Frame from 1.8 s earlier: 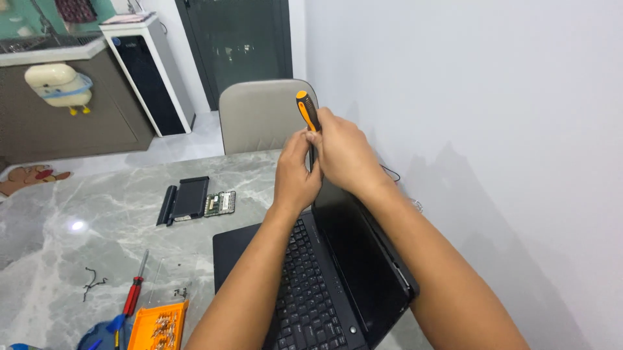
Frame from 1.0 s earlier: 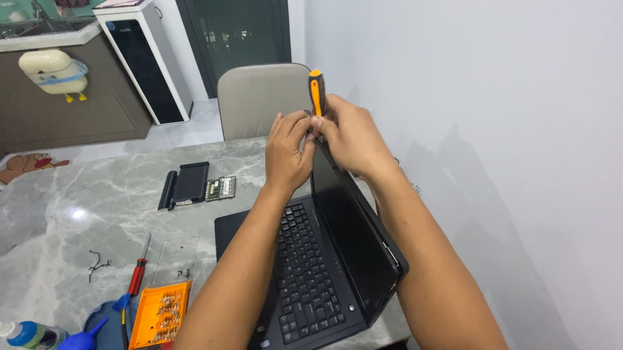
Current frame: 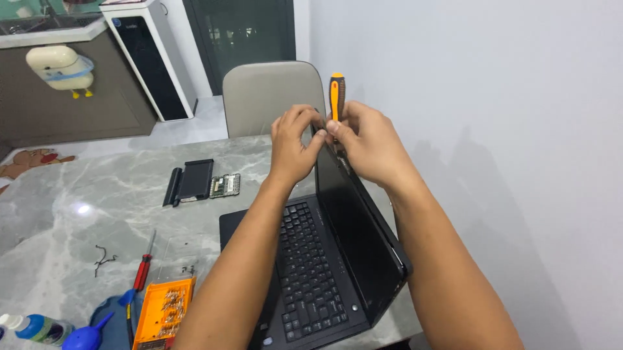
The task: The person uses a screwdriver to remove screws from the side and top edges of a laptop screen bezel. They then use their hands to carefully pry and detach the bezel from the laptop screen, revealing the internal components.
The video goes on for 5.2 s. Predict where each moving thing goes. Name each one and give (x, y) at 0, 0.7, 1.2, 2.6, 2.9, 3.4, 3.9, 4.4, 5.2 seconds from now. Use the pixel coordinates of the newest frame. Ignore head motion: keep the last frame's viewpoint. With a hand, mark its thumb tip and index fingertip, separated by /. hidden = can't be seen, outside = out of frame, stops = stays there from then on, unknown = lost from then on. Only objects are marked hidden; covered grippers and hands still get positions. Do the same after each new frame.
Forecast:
orange and black screwdriver: (337, 101) (333, 119) (409, 140) (387, 314) (400, 316) (408, 315) (435, 292) (355, 170) (359, 161)
black laptop: (325, 253) (323, 256) (321, 251) (327, 241) (326, 243) (325, 246) (321, 244) (323, 243) (321, 239)
left hand: (325, 131)/(322, 127) (333, 142)/(330, 144) (345, 168)/(338, 148) (350, 165)/(343, 153) (341, 167)/(337, 154) (342, 170)/(333, 155) (340, 176)/(329, 154) (338, 162)/(332, 152) (328, 139)/(319, 138)
right hand: (329, 122)/(327, 122) (328, 141)/(327, 139) (398, 160)/(386, 151) (377, 267)/(378, 251) (390, 273)/(390, 251) (387, 270)/(391, 250) (406, 241)/(398, 244) (352, 172)/(340, 160) (345, 166)/(339, 165)

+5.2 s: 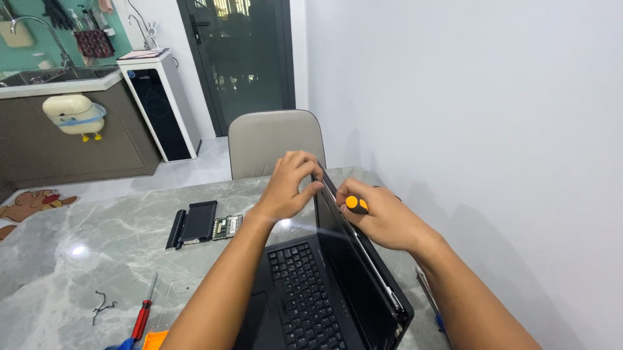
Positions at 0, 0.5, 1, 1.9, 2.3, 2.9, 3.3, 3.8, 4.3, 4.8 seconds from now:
orange and black screwdriver: (357, 205) (381, 144) (334, 129) (319, 143) (321, 143) (321, 145) (333, 148) (329, 143) (310, 142) (297, 149)
black laptop: (323, 282) (320, 268) (319, 263) (320, 281) (319, 281) (319, 279) (320, 275) stops
left hand: (328, 184)/(319, 183) (322, 176)/(305, 149) (328, 166)/(318, 159) (319, 165)/(311, 165) (314, 165)/(310, 165) (309, 168)/(310, 168) (313, 165)/(310, 165) (316, 164)/(310, 165) (310, 167)/(310, 165) (316, 168)/(310, 167)
right hand: (345, 210)/(339, 209) (347, 145)/(344, 147) (310, 127)/(310, 135) (306, 157)/(308, 156) (305, 155)/(305, 155) (306, 158)/(307, 157) (304, 148)/(311, 147) (323, 137)/(318, 147) (306, 142)/(305, 156) (290, 152)/(289, 163)

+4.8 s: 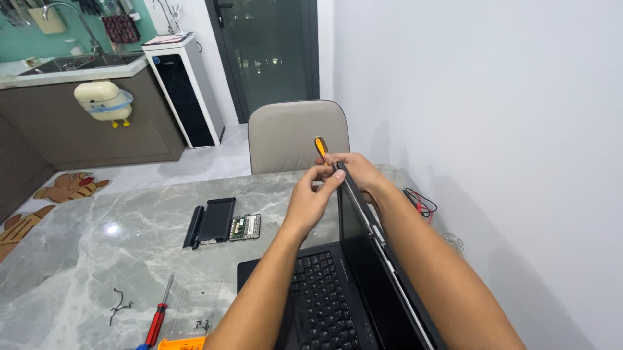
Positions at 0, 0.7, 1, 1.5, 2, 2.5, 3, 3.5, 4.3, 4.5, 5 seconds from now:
orange and black screwdriver: (322, 150) (324, 159) (330, 173) (338, 182) (336, 175) (361, 158) (433, 203) outside outside outside outside
black laptop: (344, 290) (346, 288) (348, 290) (348, 287) (347, 288) (349, 300) (349, 300) (339, 327) (338, 325) (336, 320) (337, 315)
left hand: (345, 175)/(337, 171) (339, 187)/(339, 178) (342, 194)/(341, 187) (344, 206)/(339, 196) (346, 205)/(343, 188) (342, 198)/(336, 176) (334, 265)/(325, 234) outside outside/(455, 346) outside/(446, 344) outside/(443, 339)
right hand: (315, 154)/(313, 164) (334, 156)/(325, 165) (334, 158)/(327, 165) (364, 185)/(358, 189) (349, 165)/(346, 170) (355, 168)/(353, 171) (424, 213)/(418, 197) outside outside outside outside

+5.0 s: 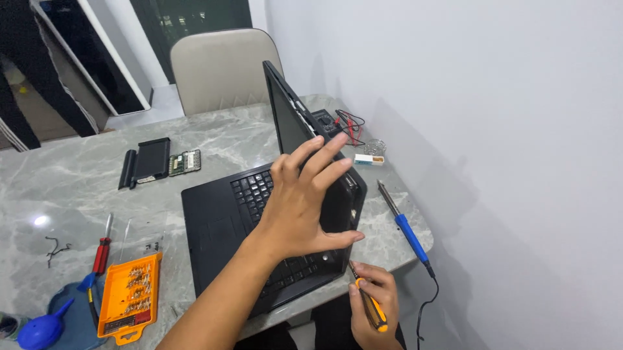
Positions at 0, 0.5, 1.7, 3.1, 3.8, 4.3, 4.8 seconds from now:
orange and black screwdriver: (370, 302) (378, 292) (374, 281) (372, 284) (383, 267) (385, 257) (387, 270)
left hand: (365, 237)/(350, 163) (373, 220)/(357, 153) (360, 217)/(360, 149) (365, 210)/(368, 143) (368, 180)/(359, 145) (360, 182)/(367, 142) (361, 183)/(367, 140)
right hand: (354, 286)/(358, 282) (360, 280)/(367, 276) (358, 267)/(361, 266) (356, 270)/(358, 268) (360, 259)/(361, 257) (361, 254)/(361, 251) (365, 259)/(365, 257)

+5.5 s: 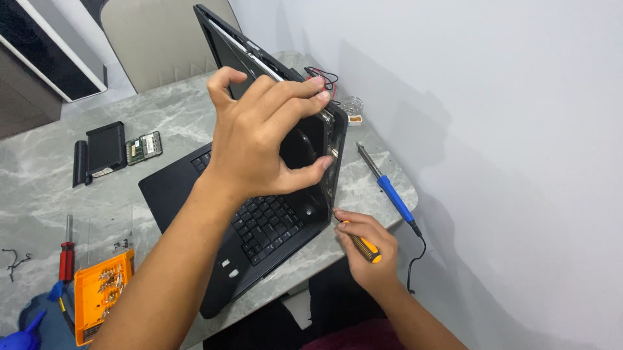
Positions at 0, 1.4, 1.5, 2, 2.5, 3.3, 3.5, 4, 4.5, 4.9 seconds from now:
orange and black screwdriver: (360, 241) (353, 246) (350, 245) (369, 218) (358, 216) (365, 229) (361, 233) (361, 230) (366, 238) (363, 235)
left hand: (331, 149)/(322, 104) (317, 150)/(320, 102) (317, 150)/(318, 102) (343, 148)/(323, 98) (317, 141)/(322, 97) (317, 146)/(322, 86) (315, 148)/(319, 86) (311, 151)/(322, 88) (309, 155)/(319, 93) (331, 153)/(320, 93)
right hand: (338, 232)/(336, 228) (333, 231)/(330, 228) (332, 230)/(329, 227) (343, 217)/(342, 215) (333, 218)/(333, 215) (339, 227)/(340, 223) (337, 231)/(337, 227) (338, 227)/(336, 222) (344, 231)/(342, 228) (345, 228)/(344, 221)

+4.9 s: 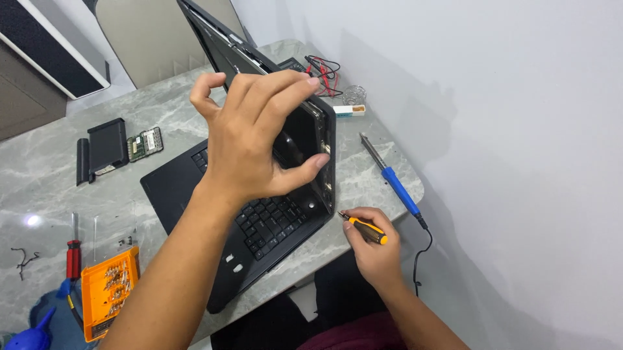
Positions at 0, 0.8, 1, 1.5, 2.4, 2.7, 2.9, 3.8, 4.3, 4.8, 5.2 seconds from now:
orange and black screwdriver: (366, 229) (352, 229) (351, 222) (348, 203) (348, 203) (348, 203) (348, 203) (348, 203) (348, 203) (348, 203) hidden
black laptop: (258, 185) (269, 182) (270, 181) (272, 171) (275, 174) (274, 176) (266, 180) (248, 179) (249, 177) (250, 175) (259, 172)
left hand: (328, 147)/(314, 83) (345, 156)/(317, 86) (350, 157)/(316, 74) (292, 223)/(244, 163) (227, 298)/(195, 265) (238, 295)/(200, 265) (238, 299)/(199, 267) (241, 297)/(199, 268) (238, 297)/(198, 269) (199, 179)/(170, 157) (184, 160)/(173, 161)
right hand: (347, 222)/(346, 216) (346, 222)/(345, 217) (327, 235)/(344, 195) (356, 225)/(352, 180) (325, 221)/(333, 187) (327, 220)/(333, 196) (331, 222)/(337, 210) (325, 216)/(327, 222) (328, 216)/(337, 215) (321, 212)/(332, 191) (322, 211)/(334, 199)

